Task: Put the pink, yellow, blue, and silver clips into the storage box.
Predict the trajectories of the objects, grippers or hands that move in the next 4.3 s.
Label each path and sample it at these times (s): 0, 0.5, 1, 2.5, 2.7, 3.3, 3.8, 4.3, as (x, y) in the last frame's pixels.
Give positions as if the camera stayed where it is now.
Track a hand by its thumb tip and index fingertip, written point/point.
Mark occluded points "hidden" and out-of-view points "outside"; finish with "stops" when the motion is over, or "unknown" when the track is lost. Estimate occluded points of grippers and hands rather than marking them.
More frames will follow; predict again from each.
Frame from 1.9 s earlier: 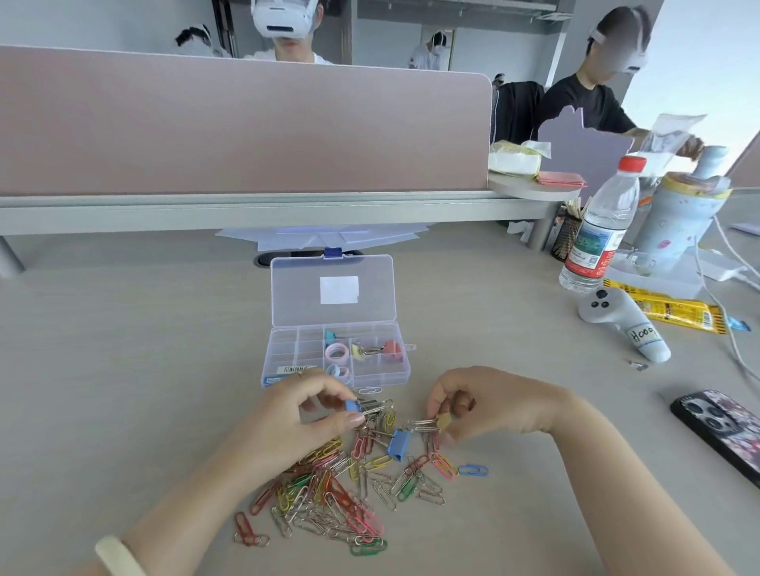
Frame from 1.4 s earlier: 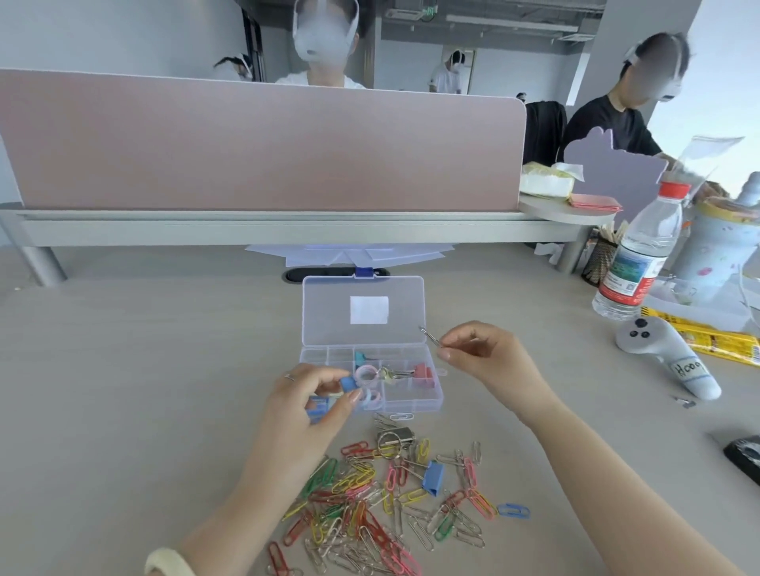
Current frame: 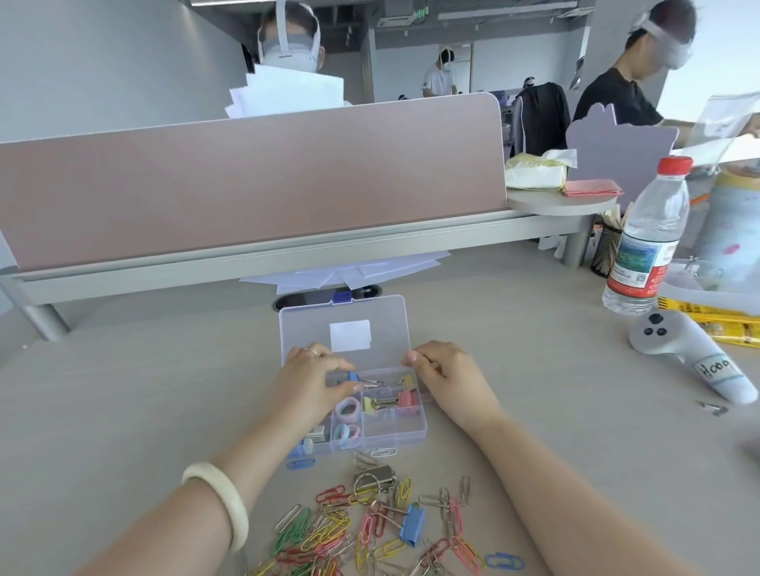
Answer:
large blue binder clip: (412, 524) (412, 524) (411, 515) (392, 378) (391, 377) (393, 379) (388, 374) (383, 381)
left hand: (361, 376)/(355, 360) (326, 395)/(325, 377) (301, 437)/(305, 417) (298, 444)/(308, 431) stops
right hand: (411, 351)/(407, 366) (399, 368)/(401, 372) (404, 544)/(401, 496) (396, 378)/(388, 375) (397, 374)/(386, 364) (396, 371)/(389, 365) (389, 363)/(384, 365) (385, 369)/(389, 379)

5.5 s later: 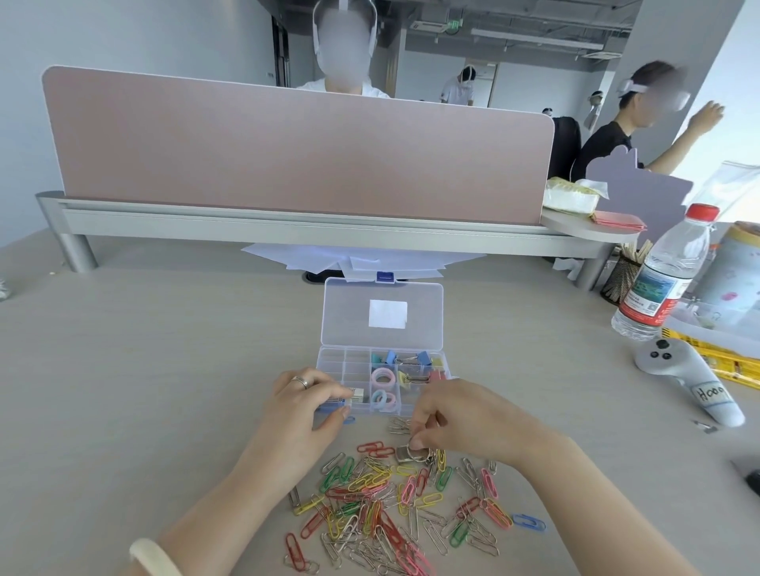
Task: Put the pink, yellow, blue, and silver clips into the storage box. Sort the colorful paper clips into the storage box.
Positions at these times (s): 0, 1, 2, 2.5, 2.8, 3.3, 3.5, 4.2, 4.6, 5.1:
silver metal clip: (412, 453) (414, 367) (430, 400) stops
pile of colorful paper clips: (389, 505) (389, 505) (389, 505) (389, 505) (387, 505) (387, 501) (381, 473) (369, 454) stops
left hand: (347, 402)/(358, 390) (346, 401)/(356, 389) (346, 402)/(356, 391) (333, 512)/(342, 416) (360, 539)/(356, 427) (367, 547)/(346, 444) (379, 479)/(376, 434) (366, 471)/(370, 418) (330, 424)/(340, 376) (359, 476)/(366, 435)
right hand: (406, 437)/(409, 428) (421, 346)/(427, 354) (421, 378)/(419, 380) (460, 462)/(465, 428) (401, 493)/(394, 428) outside/(413, 430) (367, 512)/(367, 406) (380, 454)/(374, 404) (380, 479)/(375, 417) (377, 466)/(365, 426)

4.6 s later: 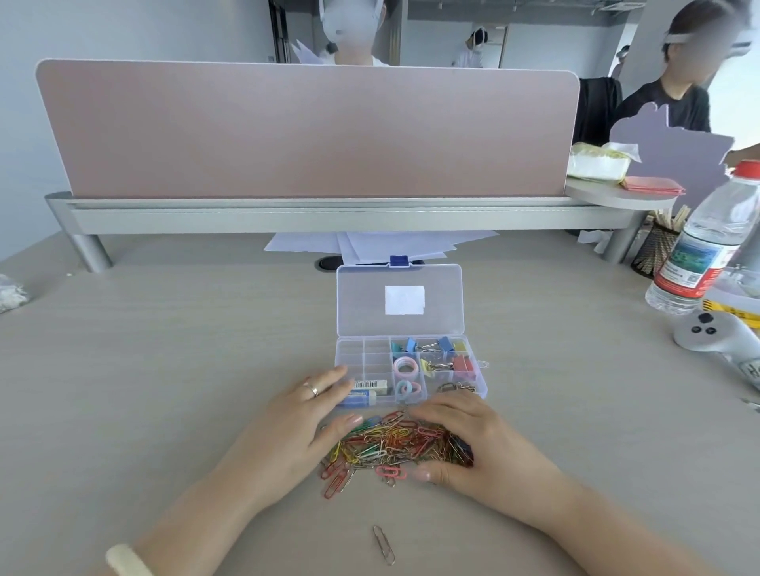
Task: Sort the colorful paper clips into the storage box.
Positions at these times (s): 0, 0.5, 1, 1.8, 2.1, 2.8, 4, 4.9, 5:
pile of colorful paper clips: (394, 444) (394, 447) (395, 452) (399, 462) (399, 462) (399, 462) (399, 462) (407, 465) (408, 465)
first bunch of paper clips: hidden hidden (357, 448) (337, 350) (359, 338) (356, 350) (347, 372) stops
second bunch of paper clips: hidden hidden (431, 446) (445, 435) (440, 432) (445, 435) (374, 353) (371, 368) (371, 368)
left hand: (353, 421)/(360, 367) (387, 471)/(390, 427) (387, 451)/(385, 440) (352, 353)/(354, 351) (371, 343)/(371, 343) (366, 354)/(368, 347) (340, 358)/(343, 354) (378, 511)/(381, 417) (382, 539)/(385, 417)
right hand: (409, 475)/(399, 409) (403, 460)/(389, 418) (411, 449)/(403, 444) (425, 439)/(419, 437) (422, 440)/(418, 436) (424, 441)/(420, 436) (373, 351)/(368, 350) (475, 485)/(452, 409) (476, 504)/(452, 414)

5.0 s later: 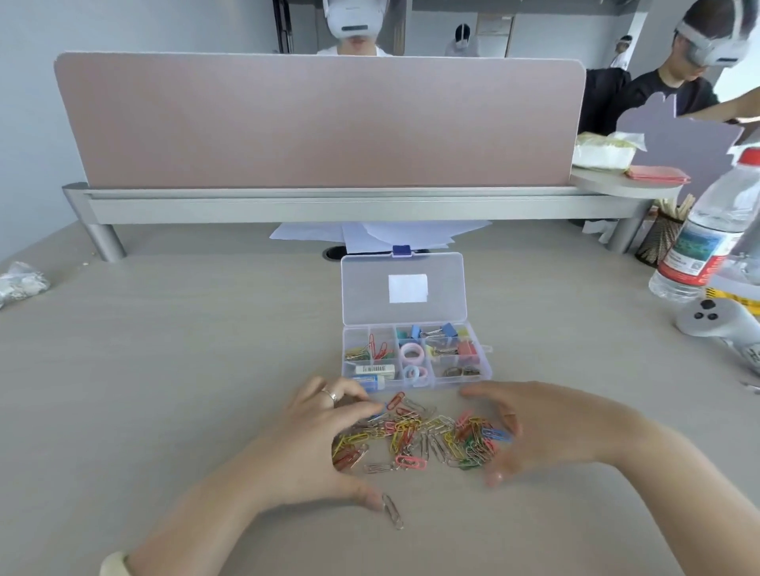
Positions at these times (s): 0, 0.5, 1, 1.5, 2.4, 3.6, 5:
pile of colorful paper clips: (416, 438) (411, 433) (413, 442) (415, 448) (415, 448) (415, 448) (395, 440)
third bunch of paper clips: hidden hidden (442, 422) (436, 373) (374, 345) hidden hidden
fourth bunch of paper clips: hidden hidden (381, 428) (380, 413) (374, 411) (369, 333) (371, 342)
left hand: (391, 506)/(393, 396) (408, 443)/(403, 419) (399, 428)/(401, 428) (385, 413)/(385, 411) (384, 410)/(384, 409) (369, 336)/(377, 331) (402, 456)/(398, 435)
right hand: (480, 475)/(457, 393) (423, 436)/(420, 417) (427, 430)/(431, 425) (417, 384)/(420, 392) (379, 333)/(377, 331) (436, 354)/(440, 363) (405, 446)/(404, 435)

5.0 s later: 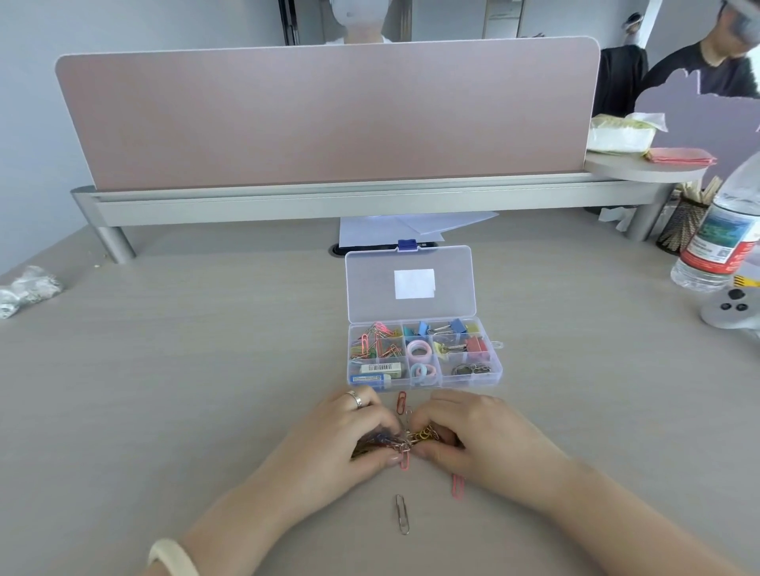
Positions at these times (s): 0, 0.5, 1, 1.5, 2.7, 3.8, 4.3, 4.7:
pile of colorful paper clips: (401, 442) (405, 451) (410, 456) (410, 456) (410, 456) (405, 458) (403, 459) (406, 453)
fifth bunch of paper clips: (427, 435) (432, 419) (370, 322) (379, 338) hidden hidden hidden hidden
sixth bunch of paper clips: (375, 441) (371, 433) (364, 420) (350, 399) (382, 342) (374, 344) hidden hidden
left hand: (409, 458)/(405, 436) (393, 432)/(393, 437) (384, 423)/(384, 426) (370, 402)/(371, 406) (373, 348)/(381, 350) (384, 458)/(380, 444) (389, 490)/(375, 459) (401, 512)/(408, 407)
right hand: (411, 448)/(411, 436) (422, 427)/(431, 430) (371, 321)/(378, 325) (433, 376)/(433, 379) (435, 391)/(428, 390) (446, 457)/(451, 440) (428, 491)/(433, 452) (417, 509)/(405, 391)

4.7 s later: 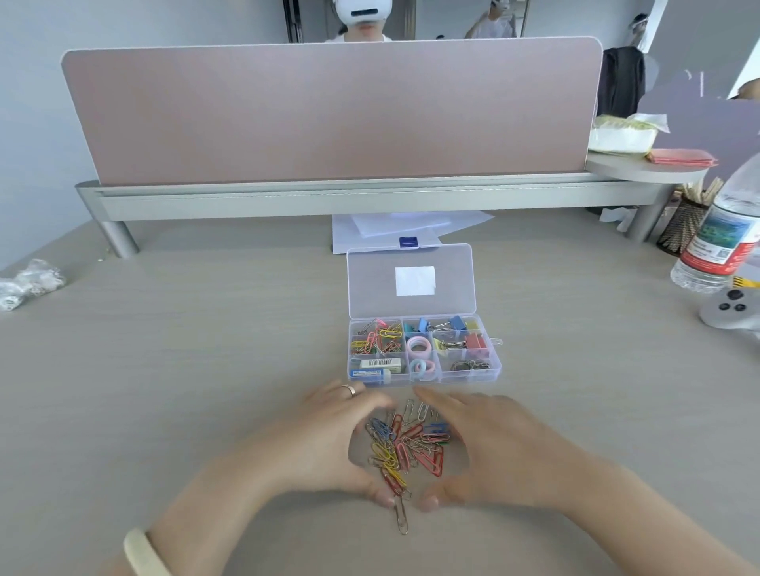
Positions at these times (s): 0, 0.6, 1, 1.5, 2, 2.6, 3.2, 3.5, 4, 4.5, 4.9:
pile of colorful paper clips: (405, 445) (411, 444) (418, 453) stops
mostly pink bunch of paper clips: hidden (428, 439) (425, 429) (437, 398) (363, 313) (369, 336) (369, 336) (369, 336) hidden hidden hidden
mostly yellow bunch of paper clips: hidden (392, 438) (389, 436) (385, 424) (384, 421) (384, 421) (385, 421) (382, 415) (369, 322) (384, 341) (385, 345)
left hand: (399, 504)/(407, 402) (406, 444)/(398, 435) (405, 441)/(397, 437) (394, 427)/(389, 430) (397, 424)/(391, 420) (395, 422)/(391, 420) (397, 424)/(389, 423) (395, 421)/(389, 423) (378, 327)/(376, 327) (375, 339)/(382, 335) (370, 348)/(378, 340)
right hand: (414, 501)/(404, 385) (413, 440)/(419, 431) (427, 432)/(436, 431) (434, 405)/(453, 417) (360, 307)/(375, 316) (385, 311)/(367, 310) (406, 331)/(382, 324) (416, 334)/(396, 324) (445, 405)/(434, 409) (453, 392)/(442, 398) (464, 385)/(440, 376)

